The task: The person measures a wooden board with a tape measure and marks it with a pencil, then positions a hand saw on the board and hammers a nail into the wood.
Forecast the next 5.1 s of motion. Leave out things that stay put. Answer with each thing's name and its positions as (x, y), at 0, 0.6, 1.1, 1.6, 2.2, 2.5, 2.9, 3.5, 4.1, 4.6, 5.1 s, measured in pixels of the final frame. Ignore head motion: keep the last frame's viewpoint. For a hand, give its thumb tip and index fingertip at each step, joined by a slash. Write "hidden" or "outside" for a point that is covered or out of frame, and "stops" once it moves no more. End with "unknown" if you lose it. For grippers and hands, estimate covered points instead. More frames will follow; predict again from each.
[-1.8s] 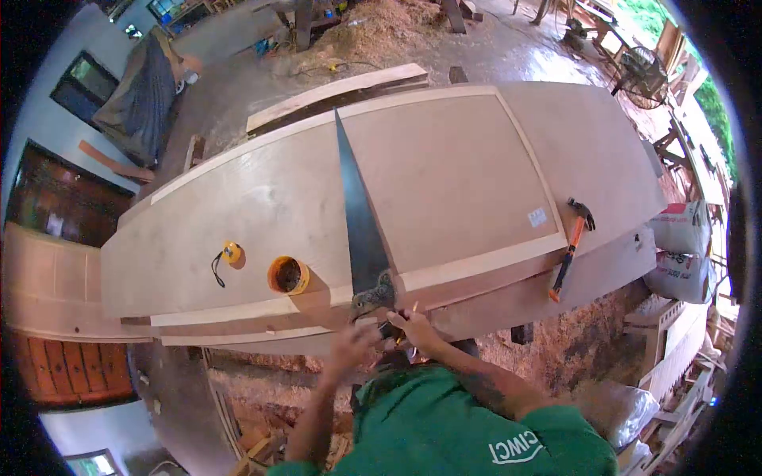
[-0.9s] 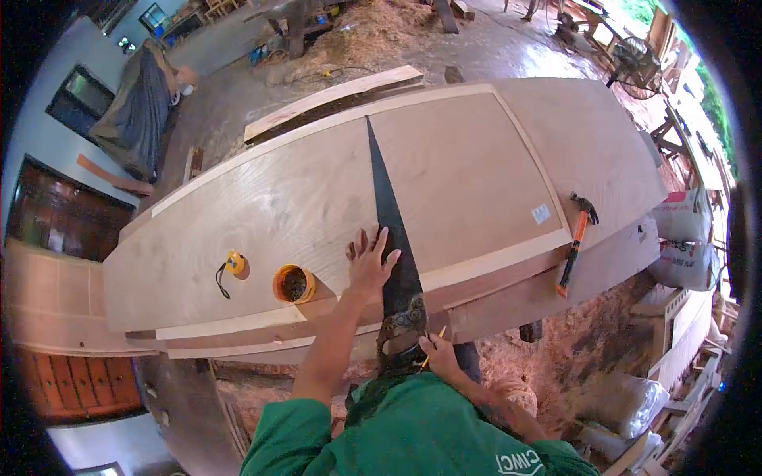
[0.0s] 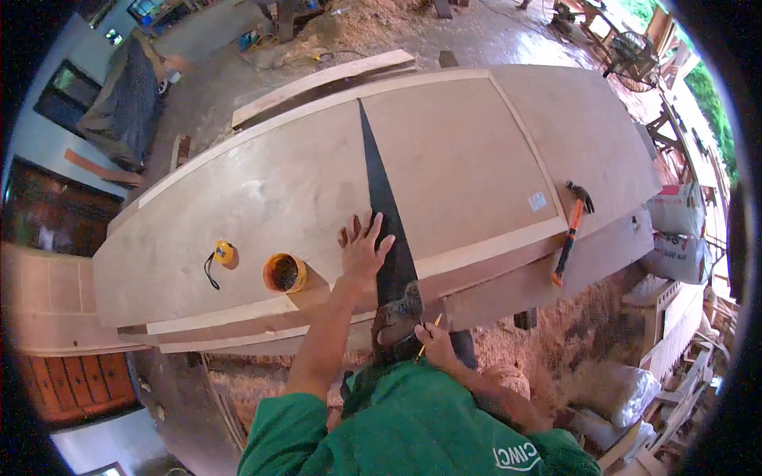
hand saw: (392, 238) (391, 238) (391, 237) (390, 234) (390, 232) (387, 226) (388, 217) (387, 214) (390, 224) (390, 230) (373, 248)
yellow pencil: (430, 336) (427, 337) (429, 337) (430, 335) (431, 334) (409, 217) (384, 114) (365, 98) (399, 199) (429, 307) (411, 323)
left hand: (392, 240)/(378, 216) (390, 238)/(376, 216) (391, 239)/(377, 215) (392, 239)/(377, 215) (392, 239)/(378, 215) (392, 239)/(378, 217) (393, 240)/(378, 219) (395, 238)/(379, 217) (394, 239)/(380, 217) (388, 241)/(369, 222) (289, 287)/(277, 257)
right hand: (417, 327)/(422, 337) (414, 329)/(416, 338) (416, 328)/(418, 334) (417, 328)/(422, 337) (418, 328)/(422, 337) (453, 312)/(452, 294) (388, 121)/(387, 120) (367, 106)/(370, 104) (431, 275)/(435, 275) (408, 320)/(420, 315) (385, 338)/(392, 332)

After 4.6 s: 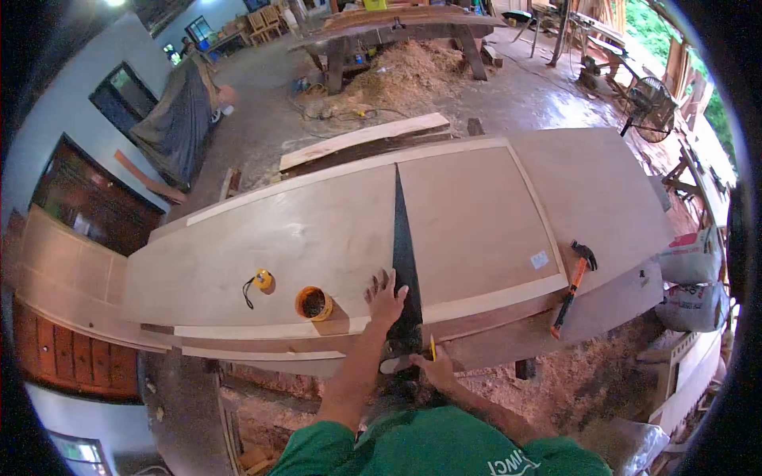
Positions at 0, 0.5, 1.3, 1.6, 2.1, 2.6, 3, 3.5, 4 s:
hand saw: (407, 280) (384, 294) (246, 311) (238, 307) (234, 302) (231, 296) (242, 288) (251, 280) (258, 274)
yellow pencil: (433, 349) (414, 359) (287, 361) (273, 364) (277, 330) (301, 317) (323, 306) (351, 290) (353, 293)
yellow cup of nails: (313, 303) (301, 302) (194, 305) stops
yellow tape measure: (263, 280) (263, 280) (263, 280) (263, 280) (263, 280) (312, 267) (395, 247) stops
left hand: (405, 289)/(390, 272) (315, 316)/(309, 290) (232, 309)/(217, 295) (253, 319)/(241, 309) (244, 317)/(239, 308) (244, 316)/(237, 308) (248, 310)/(244, 308) (256, 292)/(254, 296) (256, 284)/(256, 289)
right hand: (413, 357)/(425, 355) (390, 369)/(397, 365) (274, 370)/(280, 372) (260, 372)/(276, 380) (270, 334)/(274, 325) (308, 277)/(306, 257) (357, 299)/(362, 290) (351, 295)/(357, 294) (351, 294)/(359, 292)

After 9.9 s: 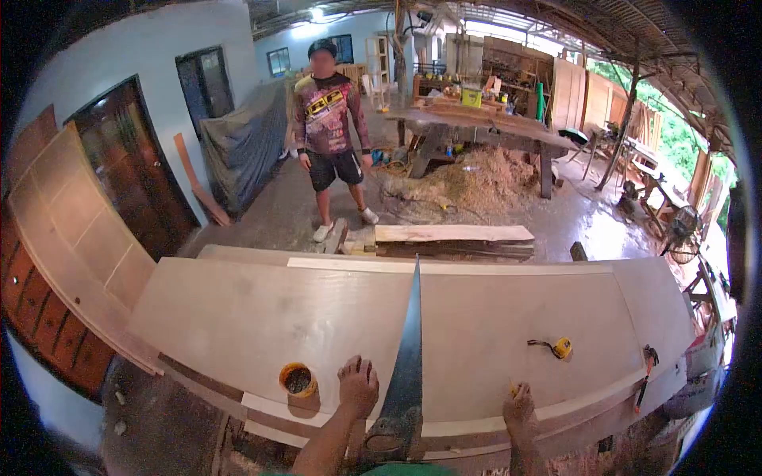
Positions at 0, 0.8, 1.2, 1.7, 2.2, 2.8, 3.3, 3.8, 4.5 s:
hand saw: (406, 369) (406, 369) (406, 369) (406, 369) (406, 369) (406, 369) (409, 373) (422, 401) (437, 403)
yellow pencil: (514, 390) (511, 386) (514, 385) (514, 391) (519, 388) (518, 387) (424, 443) (437, 467) (447, 466)
left hand: (375, 374)/(369, 364) (372, 373)/(367, 362) (374, 374)/(368, 364) (372, 375)/(366, 364) (373, 375)/(368, 363) (374, 373)/(368, 362) (389, 389)/(386, 374) (389, 394)/(385, 375) (436, 389)/(430, 366)
right hand: (512, 395)/(520, 388) (512, 395)/(518, 387) (507, 400)/(513, 387) (523, 396)/(525, 389) (525, 395)/(523, 389) (530, 396)/(521, 389) (413, 444)/(416, 446) (421, 472)/(420, 472) (434, 469)/outside

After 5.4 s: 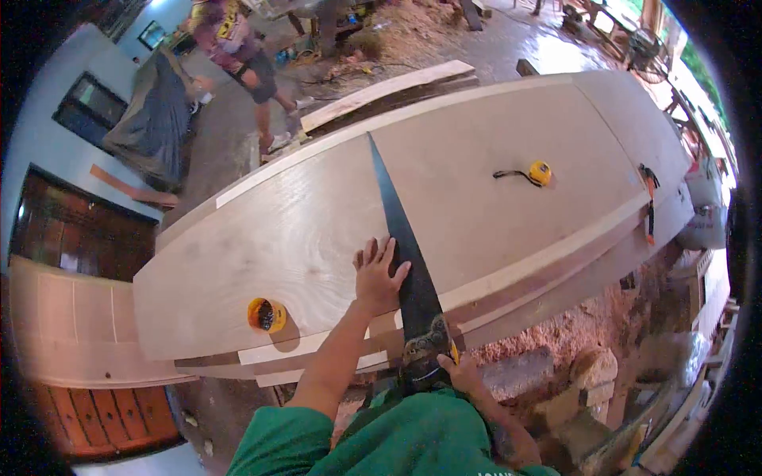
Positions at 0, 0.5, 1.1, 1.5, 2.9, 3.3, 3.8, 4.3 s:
hand saw: (412, 274) (413, 272) (387, 266) (413, 266) (411, 270) (416, 272) stops
left hand: (408, 266)/(390, 241) (408, 266)/(391, 241) (395, 281)/(377, 250) (409, 264)/(392, 240) stops
right hand: (440, 357)/(448, 363) (441, 360)/(449, 361) (416, 339)/(430, 332) (444, 357)/(455, 370) (440, 359)/(451, 351) (439, 360)/(450, 367) (437, 362)/(446, 363) (439, 364)/(442, 352)

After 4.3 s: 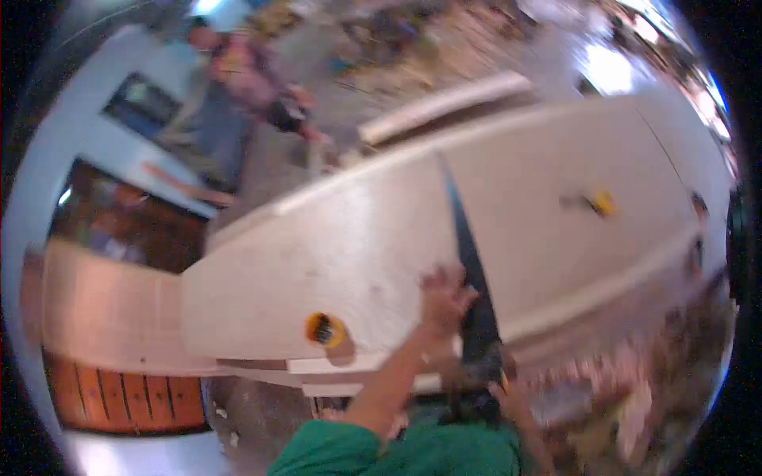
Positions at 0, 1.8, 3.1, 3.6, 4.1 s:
hand saw: (479, 303) hidden (471, 286) stops
yellow pencil: (505, 381) hidden (483, 251) stops

